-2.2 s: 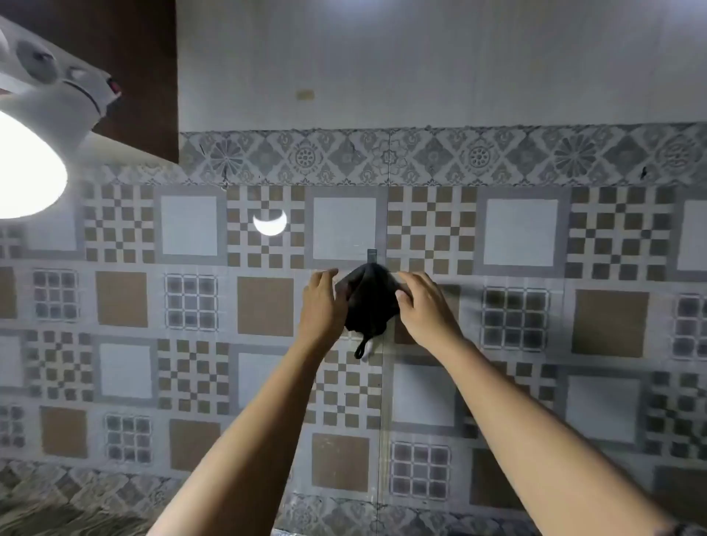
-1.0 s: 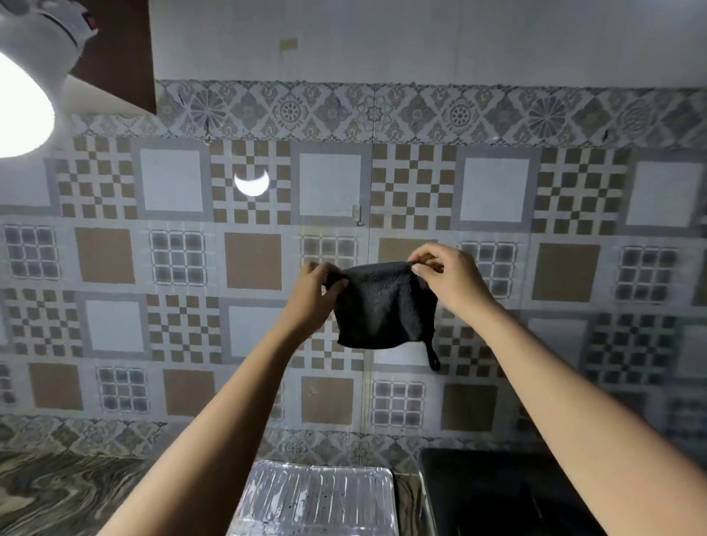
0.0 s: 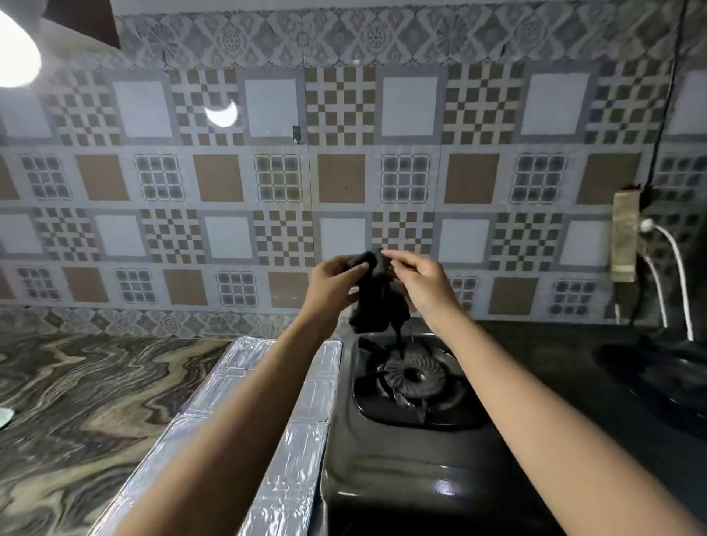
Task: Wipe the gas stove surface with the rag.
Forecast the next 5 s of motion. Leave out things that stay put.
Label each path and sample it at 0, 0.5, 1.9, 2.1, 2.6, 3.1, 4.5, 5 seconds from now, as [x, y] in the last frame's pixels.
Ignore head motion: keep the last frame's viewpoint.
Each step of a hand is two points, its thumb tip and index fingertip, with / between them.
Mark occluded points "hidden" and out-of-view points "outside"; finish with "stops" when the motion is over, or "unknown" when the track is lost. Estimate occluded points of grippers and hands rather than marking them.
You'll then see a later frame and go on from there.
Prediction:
dark grey rag: [378, 295] [408, 299] [355, 330] [353, 335] [360, 326] [368, 329] [474, 330] [524, 331]
left hand: [367, 267]/[369, 259] [394, 270]/[411, 262] [341, 367]/[346, 357] [342, 362]/[346, 353] [350, 346]/[354, 343] [352, 335]/[352, 322] [410, 317]/[406, 319] [456, 317]/[453, 320]
right hand: [391, 258]/[380, 249] [421, 265]/[419, 243] [345, 326]/[331, 319] [341, 331]/[326, 326] [352, 310]/[349, 302] [356, 316]/[351, 303] [457, 312]/[455, 309] [508, 314]/[505, 310]

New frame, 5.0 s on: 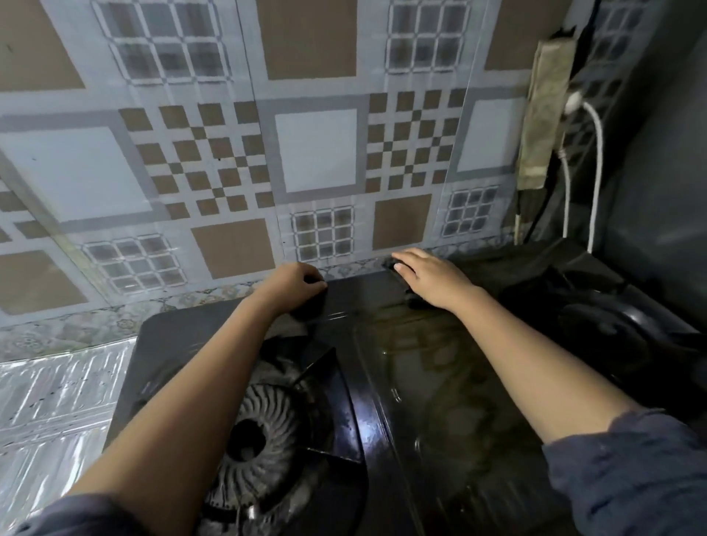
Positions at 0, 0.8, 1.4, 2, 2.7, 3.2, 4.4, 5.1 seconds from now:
dark grey rag: [416, 283] [459, 266] [523, 251] [560, 251] [530, 249] [465, 260] [440, 308] [413, 317]
left hand: [323, 282]/[322, 284] [392, 273]/[384, 271] [446, 261]/[438, 265] [454, 259]/[450, 261] [406, 269]/[400, 266] [359, 283]/[355, 275] [317, 303]/[311, 278] [317, 303]/[313, 278]
right hand: [395, 263]/[392, 252] [442, 261]/[430, 242] [499, 252]/[483, 236] [547, 252]/[533, 230] [529, 249]/[507, 233] [466, 262]/[439, 249] [419, 294]/[410, 271] [404, 315]/[381, 298]

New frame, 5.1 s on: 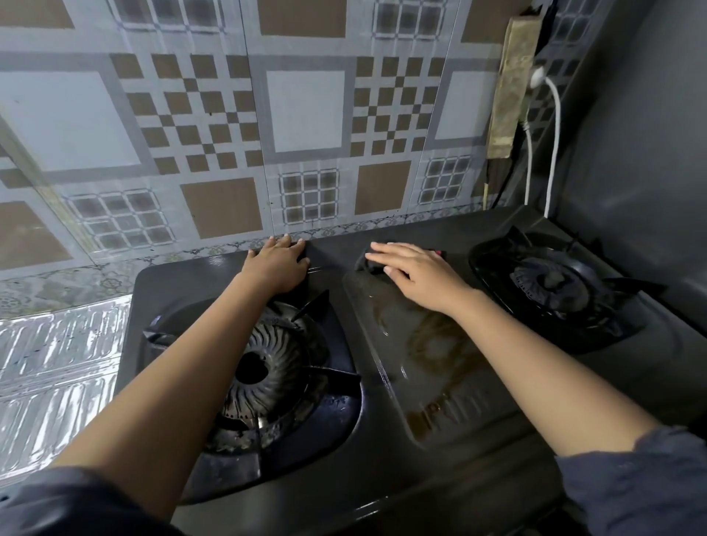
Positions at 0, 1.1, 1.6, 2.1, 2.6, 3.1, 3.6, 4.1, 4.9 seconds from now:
dark grey rag: [395, 267] [386, 304] [431, 271] [456, 287] [463, 296] [422, 310] [469, 324] [468, 354] [527, 372]
left hand: [308, 256]/[302, 235] [319, 273]/[316, 249] [342, 269]/[330, 257] [387, 282]/[376, 273] [377, 311]/[373, 284] [363, 324]/[364, 290] [363, 324]/[363, 296] [360, 322]/[360, 297] [369, 322]/[360, 317]
right hand: [388, 265]/[367, 251] [378, 306]/[352, 287] [420, 268]/[405, 247] [442, 280]/[434, 257] [446, 294]/[435, 269] [400, 304]/[383, 281] [452, 322]/[435, 297] [438, 339]/[430, 310] [503, 359]/[490, 328]

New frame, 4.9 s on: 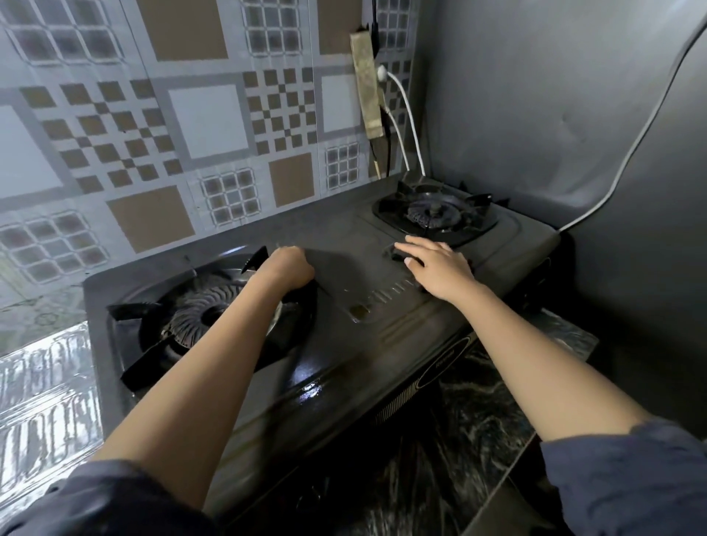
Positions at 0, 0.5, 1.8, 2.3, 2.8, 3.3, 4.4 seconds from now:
dark grey rag: [425, 262] [398, 289] [461, 270] [526, 235] [525, 235] [461, 282] [402, 321]
left hand: [305, 265]/[299, 268] [313, 264]/[312, 261] [376, 261]/[367, 256] [395, 253]/[379, 245] [387, 273]/[365, 258] [363, 313]/[343, 291] [300, 451]/[190, 458]
right hand: [406, 257]/[394, 243] [371, 285]/[359, 264] [448, 272]/[429, 258] [516, 237]/[498, 229] [520, 236]/[510, 223] [446, 277]/[436, 257] [384, 319]/[373, 298]

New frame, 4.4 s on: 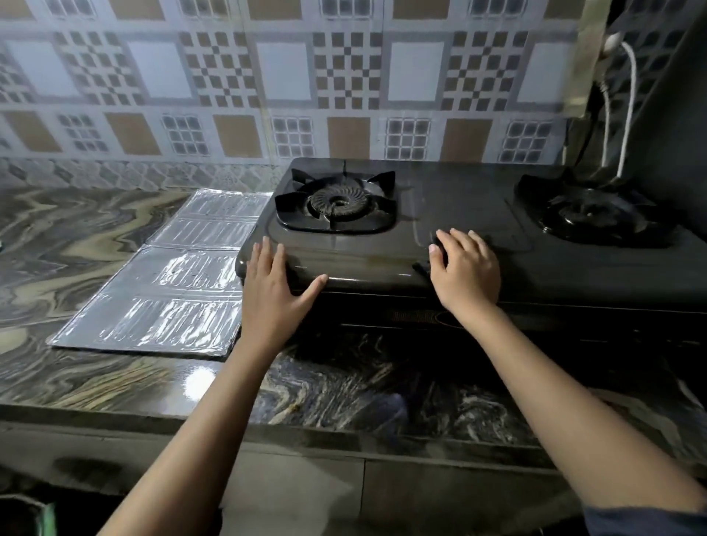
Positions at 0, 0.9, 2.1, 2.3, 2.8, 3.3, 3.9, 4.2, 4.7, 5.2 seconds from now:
dark grey rag: [451, 260] [304, 263] [247, 255] [253, 262] [303, 263] [388, 270] [461, 266] [466, 258] [357, 265] [250, 245]
left hand: [322, 274]/[275, 240] [269, 284]/[240, 264] [266, 302]/[250, 285] [265, 300]/[248, 281] [264, 303]/[248, 277] [265, 303]/[247, 280] [265, 302]/[244, 284] [264, 303]/[245, 284] [262, 305]/[245, 281] [197, 279]/[201, 259]
right hand: [432, 246]/[439, 232] [279, 252]/[276, 230] [223, 264]/[222, 252] [229, 272]/[220, 248] [278, 279]/[282, 249] [369, 265]/[377, 250] [444, 259]/[449, 243] [456, 251]/[456, 235] [333, 258]/[339, 239] [221, 247]/[236, 222]

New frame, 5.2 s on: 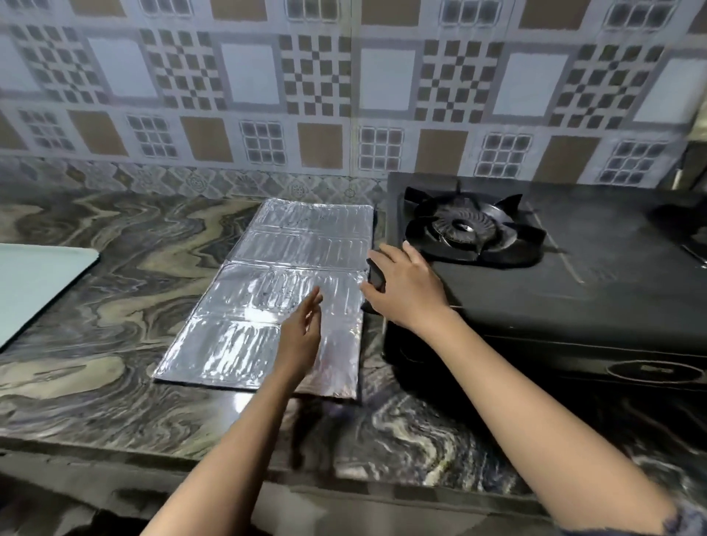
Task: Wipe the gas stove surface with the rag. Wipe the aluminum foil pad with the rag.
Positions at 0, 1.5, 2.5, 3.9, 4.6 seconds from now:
dark grey rag: [390, 276] [350, 226] [302, 219] [348, 232] [334, 240]
left hand: [317, 309]/[317, 286] [247, 239]/[244, 229] [246, 237]/[243, 225] [249, 241]/[245, 227] [242, 259]/[235, 243]
right hand: [363, 279]/[370, 249] [344, 217]/[351, 209] [294, 211]/[304, 201] [340, 224]/[347, 215] [328, 231]/[339, 222]

